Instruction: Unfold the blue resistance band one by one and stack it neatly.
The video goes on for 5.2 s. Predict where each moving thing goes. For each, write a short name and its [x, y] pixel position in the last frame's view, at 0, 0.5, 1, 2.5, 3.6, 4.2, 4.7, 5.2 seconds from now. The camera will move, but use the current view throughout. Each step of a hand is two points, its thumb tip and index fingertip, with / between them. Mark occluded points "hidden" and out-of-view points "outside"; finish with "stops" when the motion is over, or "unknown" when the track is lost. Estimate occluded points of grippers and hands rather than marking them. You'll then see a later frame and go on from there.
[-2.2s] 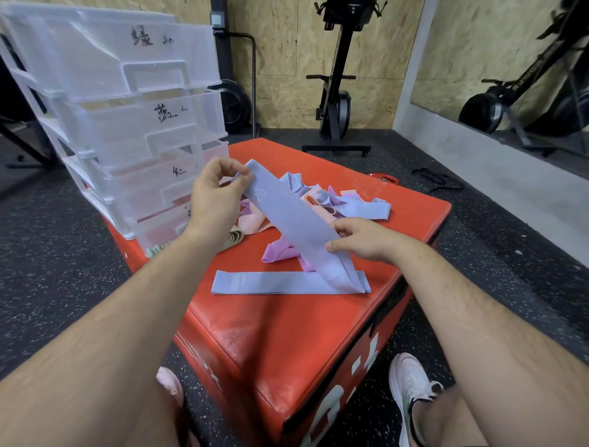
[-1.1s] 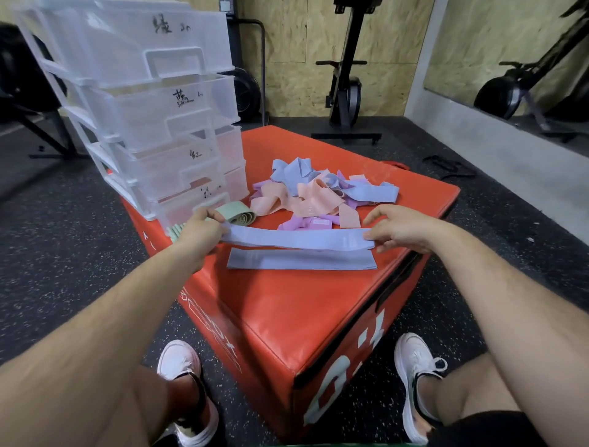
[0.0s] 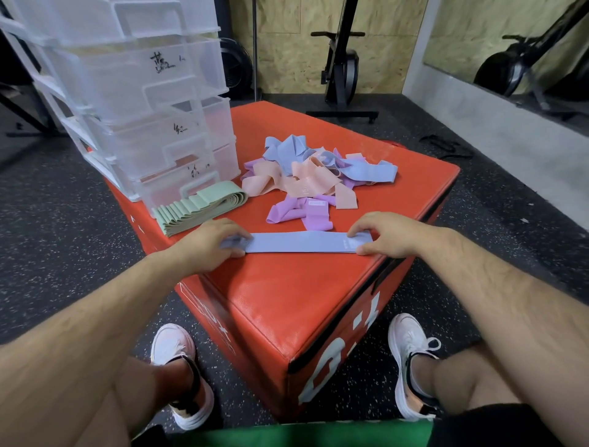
blue resistance band: [370, 171] [370, 171] [370, 171] [369, 152] [310, 204] [296, 234] [296, 239] [304, 243]
left hand: [243, 255]/[252, 239] [312, 251]/[310, 235] [323, 239]/[313, 224] [345, 151]/[346, 158] [287, 149]/[289, 136] [227, 219]/[218, 213] [229, 237]/[221, 225] [263, 251]/[258, 232]
right hand: [358, 252]/[349, 237] [332, 233]/[322, 230] [341, 224]/[324, 222] [387, 180]/[377, 165] [298, 202]/[308, 196] [362, 222]/[360, 212] [358, 238]/[357, 226] [357, 244]/[351, 234]

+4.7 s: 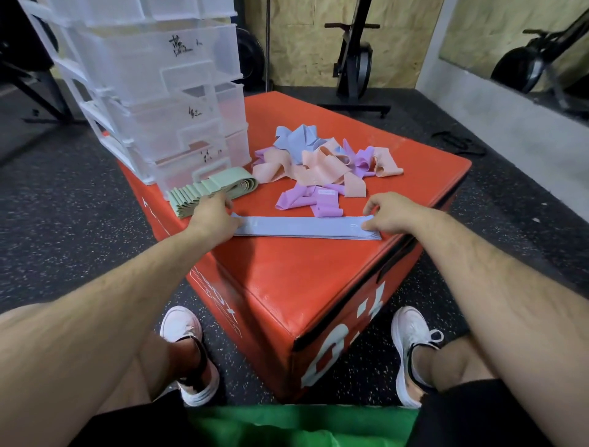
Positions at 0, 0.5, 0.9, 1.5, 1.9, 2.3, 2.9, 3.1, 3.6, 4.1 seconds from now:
blue resistance band: [304, 226] [312, 230] [312, 230] [305, 225] [304, 234] [305, 235] [298, 237] stops
blue resistance band: [297, 139] [297, 139] [297, 139] [297, 139] [297, 139] [297, 139] [297, 139] [309, 136] [306, 148] [326, 53]
left hand: [238, 221]/[231, 210] [272, 235]/[267, 218] [257, 232]/[258, 221] [243, 223]/[233, 218] [244, 231]/[233, 219] [238, 230]/[237, 229] [291, 158]/[292, 154] [300, 133]/[301, 128] [302, 142]/[302, 141] [313, 44]/[326, 42]
right hand: [365, 227]/[365, 215] [364, 232]/[359, 223] [367, 233]/[367, 225] [377, 223]/[377, 212] [375, 233]/[369, 230] [369, 233]/[368, 235] [329, 160]/[322, 150] [331, 147]/[323, 138] [328, 141]/[327, 131] [366, 117]/[365, 108]

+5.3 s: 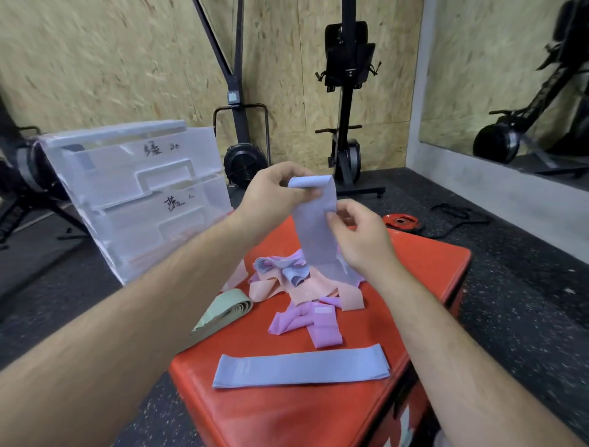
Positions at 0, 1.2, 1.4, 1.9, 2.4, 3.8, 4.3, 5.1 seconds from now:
blue resistance band: [318, 230] [292, 338] [287, 338] [294, 343] [299, 331] [309, 366] [308, 367] [295, 368]
left hand: [317, 193]/[316, 184] [287, 268]/[284, 251] [284, 268]/[279, 259] [272, 262]/[273, 275] [250, 274]/[252, 279] [273, 391]/[275, 359] [280, 364]/[280, 346] [296, 278]/[294, 287]
right hand: [331, 213]/[323, 214] [302, 265]/[299, 242] [295, 276]/[290, 272] [283, 284]/[271, 282] [278, 311]/[286, 309] [358, 383]/[347, 350] [340, 353]/[338, 333] [309, 291]/[298, 284]

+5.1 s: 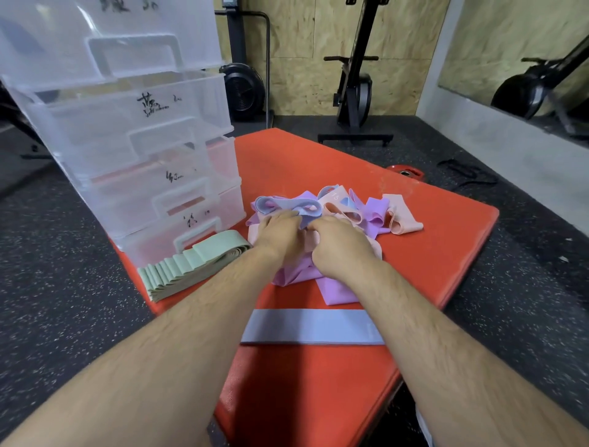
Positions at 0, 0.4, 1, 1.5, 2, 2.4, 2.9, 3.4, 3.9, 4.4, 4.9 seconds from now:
blue resistance band: [293, 207] [304, 228] [299, 237] [295, 257] [300, 245] [294, 262] [276, 233] [298, 250] [309, 331] [319, 336] [334, 328]
left hand: [307, 225]/[303, 234] [286, 209]/[305, 204] [298, 220]/[313, 188] [311, 219]/[297, 197] [292, 208]/[288, 211] [284, 216]/[283, 206] [251, 195]/[255, 192] [205, 218]/[199, 222] [226, 314]/[224, 302] [289, 353]/[287, 315] [326, 347]/[326, 318]
right hand: [324, 241]/[309, 232] [315, 241]/[316, 216] [326, 214]/[323, 208] [301, 241]/[299, 202] [310, 221]/[304, 221] [298, 232]/[296, 228] [287, 244]/[294, 244] [379, 259]/[381, 256] [395, 320]/[388, 310] [378, 351]/[366, 317] [361, 300]/[349, 292]

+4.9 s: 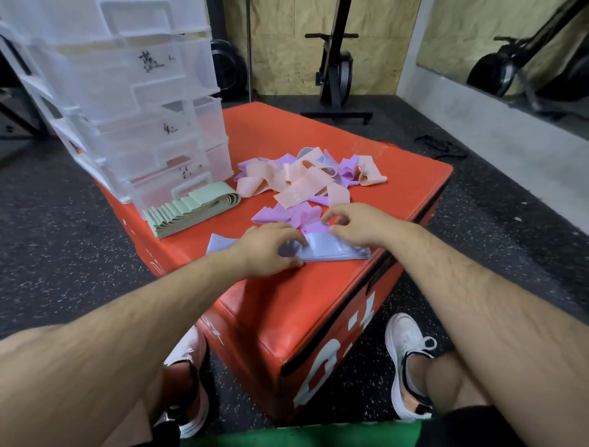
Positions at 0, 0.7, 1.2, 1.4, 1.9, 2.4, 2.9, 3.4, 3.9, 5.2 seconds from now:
blue resistance band: [308, 245] [295, 247] [295, 247] [295, 247] [295, 247] [295, 247] [295, 247] [295, 247] [295, 247] hidden
blue resistance band: hidden hidden hidden [337, 154] [339, 120] [355, 44] [307, 159] [290, 189] [288, 198] [292, 247]
left hand: [302, 262]/[303, 244] [314, 237]/[310, 225] [325, 161]/[325, 158] [330, 160]/[327, 163] [325, 111]/[334, 114] [338, 14]/[355, 2] [308, 149]/[304, 118] [289, 170]/[294, 142] [276, 152]/[273, 159] [223, 245]/[220, 226]
right hand: [330, 228]/[322, 223] [329, 211]/[316, 208] [344, 176]/[331, 160] [350, 177]/[346, 163] [354, 160]/[352, 145] [360, 112]/[365, 89] [316, 147]/[327, 138] [296, 153]/[288, 148] [283, 173]/[284, 173] [349, 232]/[350, 233]

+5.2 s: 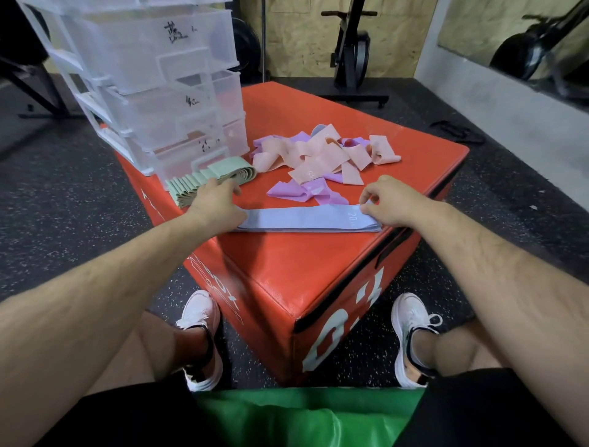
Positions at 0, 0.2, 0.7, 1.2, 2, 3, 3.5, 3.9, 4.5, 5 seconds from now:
blue resistance band: [306, 218] [310, 217] [321, 219] [321, 219] [329, 219] [305, 223] stops
blue resistance band: [318, 129] [318, 129] [318, 129] [318, 129] [318, 129] hidden hidden [333, 101] [342, 76] [312, 158]
purple resistance band: [308, 191] [308, 191] [308, 191] [302, 150] [292, 171] stops
left hand: [240, 215]/[237, 197] [280, 224]/[277, 205] [299, 232]/[304, 210] [311, 230]/[311, 211] [319, 234]/[319, 207] [343, 134]/[344, 136] [332, 148]/[332, 145] [327, 90]/[324, 88] [352, 48]/[324, 52] [300, 99]/[270, 106]
right hand: [361, 206]/[362, 207] [349, 228]/[347, 209] [340, 204]/[343, 204] [336, 133]/[320, 126] [359, 237]/[348, 205] [358, 149]/[355, 135] [346, 157]/[352, 144] [360, 137]/[364, 128] [355, 71]/[364, 62] [317, 138]/[321, 134]

